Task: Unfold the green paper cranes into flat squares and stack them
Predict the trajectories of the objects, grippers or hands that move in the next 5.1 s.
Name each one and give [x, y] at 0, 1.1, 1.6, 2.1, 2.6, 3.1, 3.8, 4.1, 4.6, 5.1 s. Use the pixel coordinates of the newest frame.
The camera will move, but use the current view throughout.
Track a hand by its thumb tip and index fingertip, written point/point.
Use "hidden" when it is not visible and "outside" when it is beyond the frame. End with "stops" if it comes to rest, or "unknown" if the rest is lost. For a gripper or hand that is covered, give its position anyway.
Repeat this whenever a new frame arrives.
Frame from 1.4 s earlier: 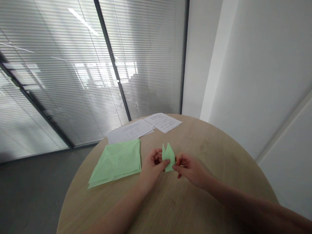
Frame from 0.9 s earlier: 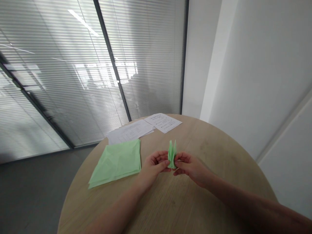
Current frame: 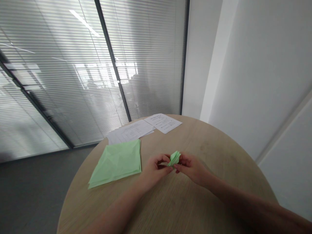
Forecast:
green origami crane paper: [174, 159] [172, 158] [172, 159] [172, 158] [171, 156] [167, 157] [169, 164] [173, 168] [176, 166] [175, 163]
left hand: [175, 169]/[170, 167] [170, 163]/[168, 158] [172, 166]/[170, 162] [170, 164]/[169, 165] [171, 165]/[172, 162] [167, 154]/[168, 157] [168, 156]/[166, 156] [173, 160]/[171, 162] [177, 168]/[176, 166] [174, 162]/[174, 163]
right hand: [172, 167]/[173, 165] [175, 162]/[175, 156] [175, 162]/[176, 161] [175, 166]/[175, 161] [172, 171]/[168, 159] [178, 158]/[172, 156] [175, 168]/[171, 150] [172, 168]/[170, 152] [174, 163]/[178, 166] [175, 158]/[175, 161]

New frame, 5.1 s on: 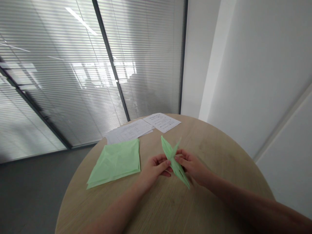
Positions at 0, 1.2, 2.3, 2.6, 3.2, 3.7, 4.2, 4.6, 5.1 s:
left hand: [173, 161]/[173, 162] [170, 159]/[164, 160] [170, 168]/[170, 156] [166, 165]/[166, 158] [167, 159]/[163, 158] [165, 159]/[167, 159] [168, 164]/[167, 156] [167, 165]/[166, 157] [163, 160]/[161, 164]
right hand: [173, 157]/[174, 160] [173, 163]/[176, 161] [172, 165]/[169, 156] [173, 165]/[169, 155] [175, 163]/[170, 159] [176, 163]/[171, 160] [175, 163]/[177, 164] [173, 162]/[176, 163] [176, 162]/[174, 163]

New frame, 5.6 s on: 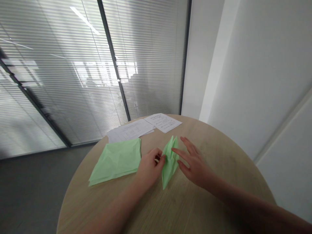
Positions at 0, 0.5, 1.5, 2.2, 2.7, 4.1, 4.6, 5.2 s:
green origami crane paper: [170, 162] [169, 163] [170, 163] [172, 159] [175, 152] [176, 162] [180, 166] [172, 159]
left hand: [164, 156]/[163, 161] [162, 155]/[162, 159] [160, 156]/[164, 158] [161, 160]/[164, 161] [156, 151]/[156, 152] [164, 156]/[169, 148] [168, 164]/[169, 168] [166, 160]/[162, 162]
right hand: [181, 159]/[173, 150] [180, 160]/[177, 159] [181, 158]/[178, 152] [184, 151]/[181, 146] [188, 150]/[184, 146] [181, 158]/[176, 145] [178, 159]/[173, 159] [180, 166]/[176, 164]

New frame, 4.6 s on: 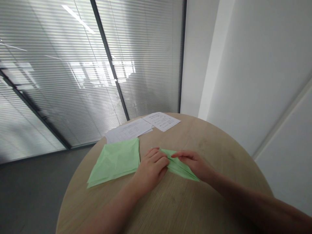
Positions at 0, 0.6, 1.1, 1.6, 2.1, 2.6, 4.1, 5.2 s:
green origami crane paper: [178, 165] [171, 158] [172, 166] [174, 168] [174, 168] [176, 162] [174, 144] [173, 153]
left hand: [166, 163]/[168, 167] [165, 159]/[160, 161] [172, 161]/[163, 164] [171, 165]/[164, 163] [174, 162]/[166, 162] [175, 162]/[174, 163] [153, 154]/[158, 152] [159, 163]/[166, 158]
right hand: [176, 158]/[171, 158] [178, 165]/[174, 163] [176, 170]/[171, 163] [177, 167]/[172, 160] [175, 163]/[172, 159] [174, 160]/[172, 157] [186, 150]/[181, 146] [186, 156]/[180, 160]

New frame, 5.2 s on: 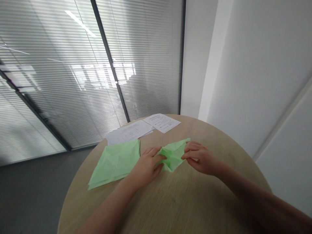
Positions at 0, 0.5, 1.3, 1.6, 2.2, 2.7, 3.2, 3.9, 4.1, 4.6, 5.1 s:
green origami crane paper: [173, 155] [170, 158] [173, 168] [174, 164] [179, 175] [179, 175] [179, 175] [183, 191] [183, 187] [180, 172] [182, 169]
left hand: [160, 165]/[167, 160] [154, 153]/[156, 149] [163, 167]/[169, 164] [170, 169]/[165, 156] [162, 177]/[154, 163] [165, 176]/[163, 175] [170, 158]/[163, 149] [174, 172]/[168, 161] [175, 170]/[168, 158] [169, 158]/[166, 149] [174, 162]/[168, 151]
right hand: [186, 158]/[180, 162] [190, 153]/[185, 156] [177, 165]/[177, 159] [175, 162]/[174, 151] [179, 155]/[181, 145] [182, 161]/[183, 149] [185, 161]/[183, 153] [178, 173]/[176, 161] [179, 172]/[177, 160] [182, 157]/[180, 149] [185, 155]/[186, 147]

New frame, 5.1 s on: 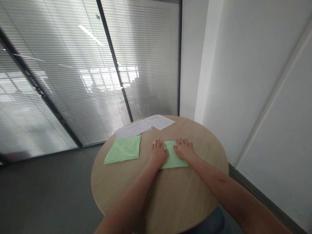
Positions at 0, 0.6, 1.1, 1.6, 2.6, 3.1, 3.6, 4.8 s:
green origami crane paper: [171, 154] [169, 155] [169, 155] [172, 157] [125, 144] [123, 150] [129, 147] [156, 145]
stack of green paper squares: [125, 149] [125, 149] [125, 149] [125, 149] [125, 149] [125, 149] [130, 149] [156, 141]
left hand: [166, 150]/[162, 143] [168, 161]/[162, 151] [165, 161]/[157, 152] [159, 163]/[155, 154] [114, 147]/[115, 144] [115, 150]/[111, 147] [125, 148]/[122, 146] [147, 138]/[148, 139]
right hand: [175, 146]/[177, 140] [175, 148]/[173, 142] [182, 159]/[180, 151] [188, 163]/[185, 155] [186, 166]/[184, 159] [185, 169]/[182, 162] [166, 155]/[164, 147] [164, 138]/[164, 138]

